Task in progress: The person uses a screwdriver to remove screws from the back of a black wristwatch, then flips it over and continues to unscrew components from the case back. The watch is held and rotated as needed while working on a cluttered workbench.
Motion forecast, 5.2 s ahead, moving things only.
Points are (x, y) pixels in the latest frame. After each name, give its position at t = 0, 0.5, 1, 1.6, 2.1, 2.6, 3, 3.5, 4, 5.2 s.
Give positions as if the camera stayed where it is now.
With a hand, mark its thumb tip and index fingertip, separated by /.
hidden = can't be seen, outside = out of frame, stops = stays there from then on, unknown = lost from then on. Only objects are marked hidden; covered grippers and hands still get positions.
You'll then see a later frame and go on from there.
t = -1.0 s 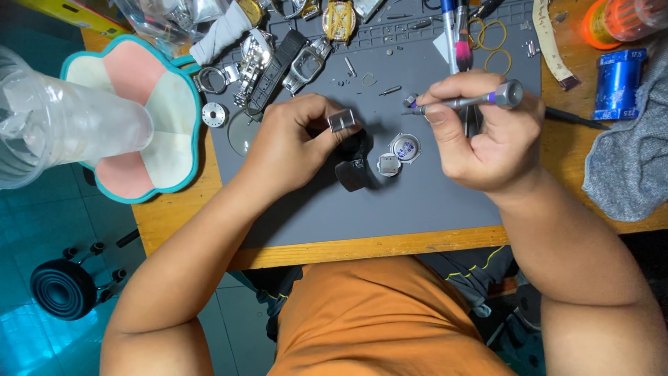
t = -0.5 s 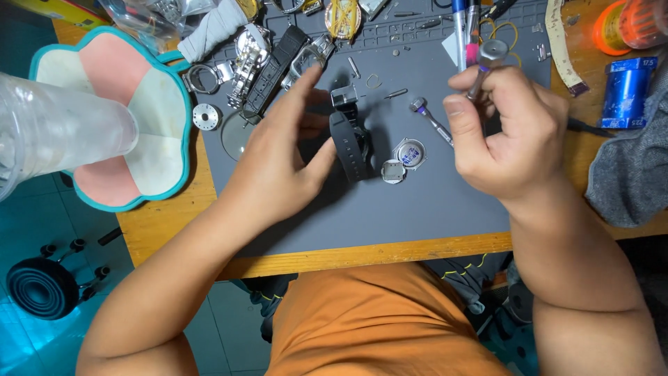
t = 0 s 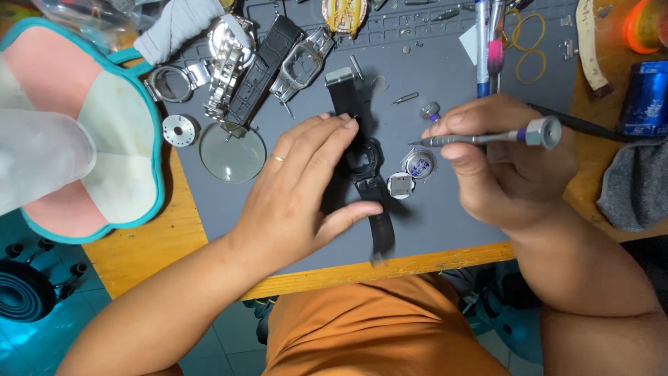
black wristwatch: (361, 159) (361, 152) (348, 155) (339, 156) (336, 156) (334, 155) stops
silver precision screwdriver with purple band: (488, 138) (448, 149) (407, 166) (404, 170) (400, 177) (396, 167) (403, 168) (401, 169) (383, 178) (388, 169)
left hand: (381, 209)/(354, 129) (379, 208)/(344, 117) (370, 208)/(333, 118) (364, 204)/(330, 120) (362, 204)/(326, 119) (361, 204)/(324, 117) (361, 203)/(324, 115) (364, 203)/(326, 113) (365, 205)/(322, 109) (364, 202)/(324, 105)
right hand: (452, 145)/(461, 123) (411, 154)/(422, 137) (374, 170)/(382, 155) (377, 172)/(376, 156) (371, 173)/(374, 162) (378, 171)/(383, 163) (369, 174)/(375, 158) (371, 174)/(377, 157) (362, 187)/(357, 168) (365, 179)/(364, 156)

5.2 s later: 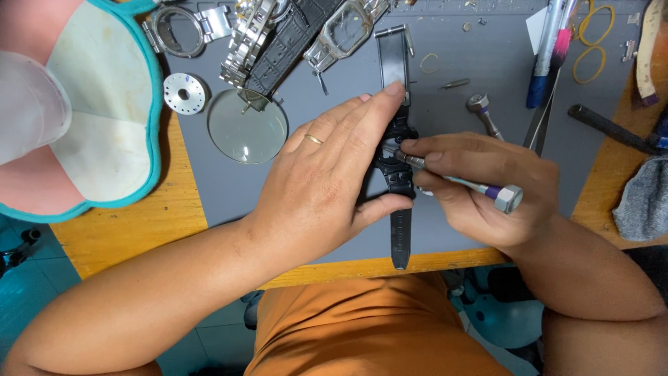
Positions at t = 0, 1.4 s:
black wristwatch: (395, 150) (416, 182)
silver precision screwdriver with purple band: (457, 179) outside
left hand: (414, 210)/(395, 94) (409, 236)/(400, 117)
right hand: (421, 185)/(432, 162) (638, 114)/(641, 100)

